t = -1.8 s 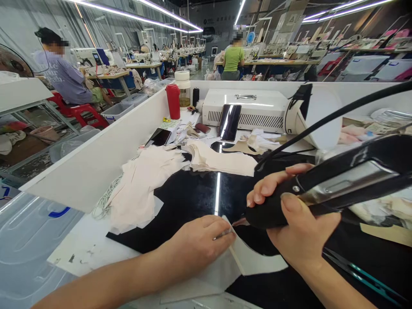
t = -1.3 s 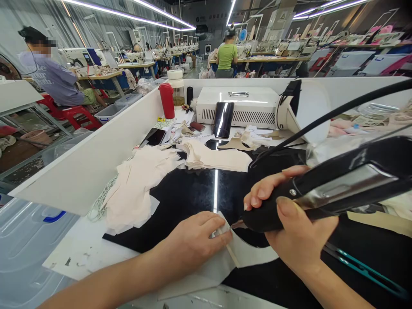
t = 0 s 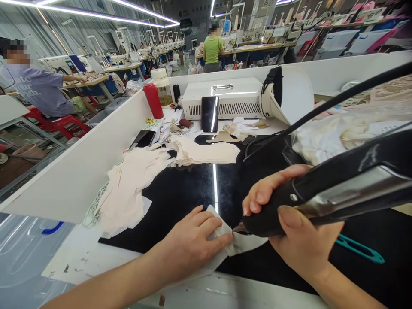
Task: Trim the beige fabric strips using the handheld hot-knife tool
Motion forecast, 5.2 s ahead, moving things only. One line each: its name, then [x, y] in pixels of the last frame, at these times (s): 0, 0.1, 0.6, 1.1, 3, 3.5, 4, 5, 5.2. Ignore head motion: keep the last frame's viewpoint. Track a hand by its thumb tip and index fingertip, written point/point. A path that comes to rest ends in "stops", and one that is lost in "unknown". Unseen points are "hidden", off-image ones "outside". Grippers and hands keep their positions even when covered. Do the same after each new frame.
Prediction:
black handheld hot knife: [330, 187] hidden hidden hidden [363, 185] hidden hidden hidden hidden
beige fabric piece: [222, 243] [223, 242] [208, 230] [209, 228] [232, 239] [217, 204] [207, 152] hidden hidden
left hand: [218, 238]/[231, 236] [217, 237]/[230, 236] [234, 239]/[243, 241] [229, 244]/[239, 243] [230, 230]/[230, 230] [219, 180]/[221, 180] [197, 139]/[192, 136] [140, 149]/[135, 147] [141, 147]/[138, 144]
right hand: [271, 198]/[286, 177] [272, 196]/[286, 176] [327, 224]/[330, 188] [310, 218]/[316, 187] [265, 197]/[279, 167] unknown

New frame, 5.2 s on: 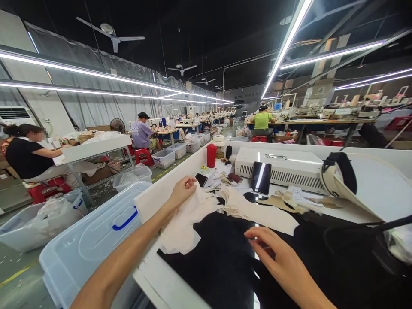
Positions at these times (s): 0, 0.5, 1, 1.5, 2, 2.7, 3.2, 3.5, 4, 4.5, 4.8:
black handheld hot knife: outside outside outside outside outside outside outside outside [403, 304] [377, 295] [377, 295]
beige fabric piece: [190, 202] [240, 261] [242, 261] [256, 254] [262, 286] [266, 289] [259, 284] [259, 286] [259, 283] [258, 284] [257, 280]
left hand: [200, 185]/[198, 181] [259, 249]/[254, 230] [264, 240]/[248, 244] [263, 242]/[259, 250] outside outside outside outside outside outside outside

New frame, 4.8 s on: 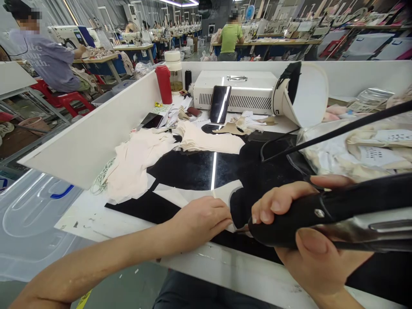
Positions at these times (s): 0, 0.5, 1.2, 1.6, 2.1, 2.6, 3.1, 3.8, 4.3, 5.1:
right hand: [304, 223]/[313, 184] [296, 224]/[317, 184] [297, 223]/[321, 185] [292, 223]/[314, 186] [289, 220]/[313, 187] [290, 214]/[319, 183] [297, 214]/[319, 181] [286, 208]/[313, 181] [286, 211]/[312, 181] [280, 207]/[303, 182]

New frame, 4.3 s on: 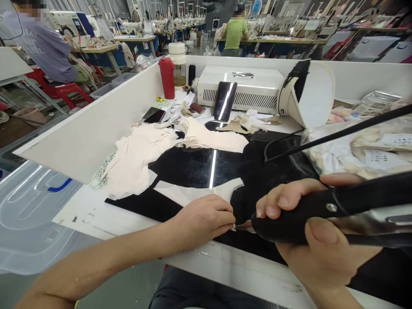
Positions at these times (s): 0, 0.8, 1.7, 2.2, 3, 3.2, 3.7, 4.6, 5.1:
black handheld hot knife: [344, 212] [352, 212] [385, 161] [370, 157] [365, 158] [371, 156] [371, 157] [387, 156] [381, 162]
beige fabric piece: [206, 192] [206, 192] [191, 207] [190, 208] [187, 206] stops
left hand: [236, 226]/[234, 226] [236, 224]/[234, 226] [236, 209]/[233, 219] [234, 202]/[233, 217] [235, 201]/[232, 212] [236, 201]/[230, 212] [237, 200]/[232, 212] [240, 200]/[234, 208] [234, 204]/[232, 210]
right hand: [303, 213]/[329, 182] [296, 208]/[319, 183] [308, 162]/[324, 150] [292, 160]/[318, 160] [280, 164]/[318, 150] [289, 161]/[318, 149] [289, 160]/[318, 150] [307, 161]/[320, 160] [307, 167]/[318, 166]

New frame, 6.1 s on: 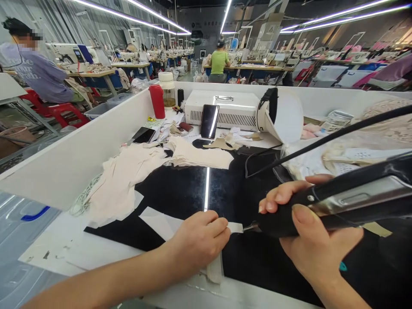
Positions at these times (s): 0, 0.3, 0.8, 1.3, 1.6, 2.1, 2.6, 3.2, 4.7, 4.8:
black handheld hot knife: [344, 199] [338, 199] [326, 184] [321, 182] [330, 185] [333, 197] [335, 197] [338, 197] [353, 259] [346, 259]
beige fabric piece: [180, 227] [180, 227] [181, 227] [181, 227] [181, 226] [181, 226] [181, 226] [181, 227] [190, 229] [188, 228]
left hand: [218, 229]/[219, 240] [216, 230]/[218, 242] [217, 230]/[221, 240] [219, 231]/[221, 240] [217, 230]/[221, 240] [216, 231]/[224, 240] [215, 230]/[225, 239] [215, 231]/[223, 240] [239, 283]/[226, 245] [242, 289]/[227, 245]
right hand: [288, 199]/[306, 183] [288, 200]/[306, 182] [274, 185]/[291, 170] [270, 182]/[288, 170] [277, 186]/[295, 173] [281, 201]/[297, 180] [281, 197]/[297, 180] [284, 198]/[303, 179] [293, 246]/[317, 222] [291, 244]/[313, 222]

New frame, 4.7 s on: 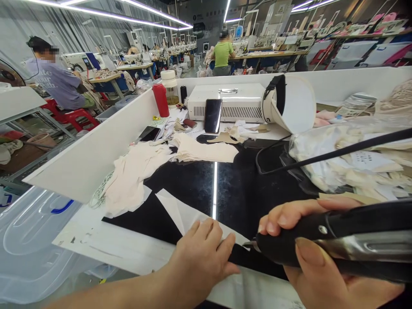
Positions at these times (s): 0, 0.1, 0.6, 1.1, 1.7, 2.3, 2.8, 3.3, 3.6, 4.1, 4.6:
black handheld hot knife: [348, 239] [342, 239] [310, 188] [303, 185] [298, 187] [280, 191] [275, 184] [298, 208] [311, 227] [310, 226] [306, 227]
beige fabric piece: [196, 221] [195, 220] [199, 222] [199, 220] [199, 219] [203, 218] [202, 217] [205, 214] [206, 212] [202, 216] [198, 222]
left hand: [245, 270]/[232, 235] [249, 276]/[232, 235] [248, 280]/[232, 234] [249, 278]/[232, 234] [230, 254]/[222, 232] [236, 262]/[223, 232] [237, 263]/[223, 233] [193, 221]/[210, 220] [196, 223]/[210, 218] [199, 226]/[206, 220] [226, 259]/[229, 259]
right hand: [288, 228]/[316, 207] [287, 227]/[312, 207] [260, 190]/[277, 175] [252, 184]/[270, 170] [245, 191]/[266, 175] [243, 186]/[267, 171] [233, 181]/[254, 171] [267, 204]/[291, 176] [281, 224]/[299, 193] [274, 230]/[287, 199] [266, 232]/[284, 207]

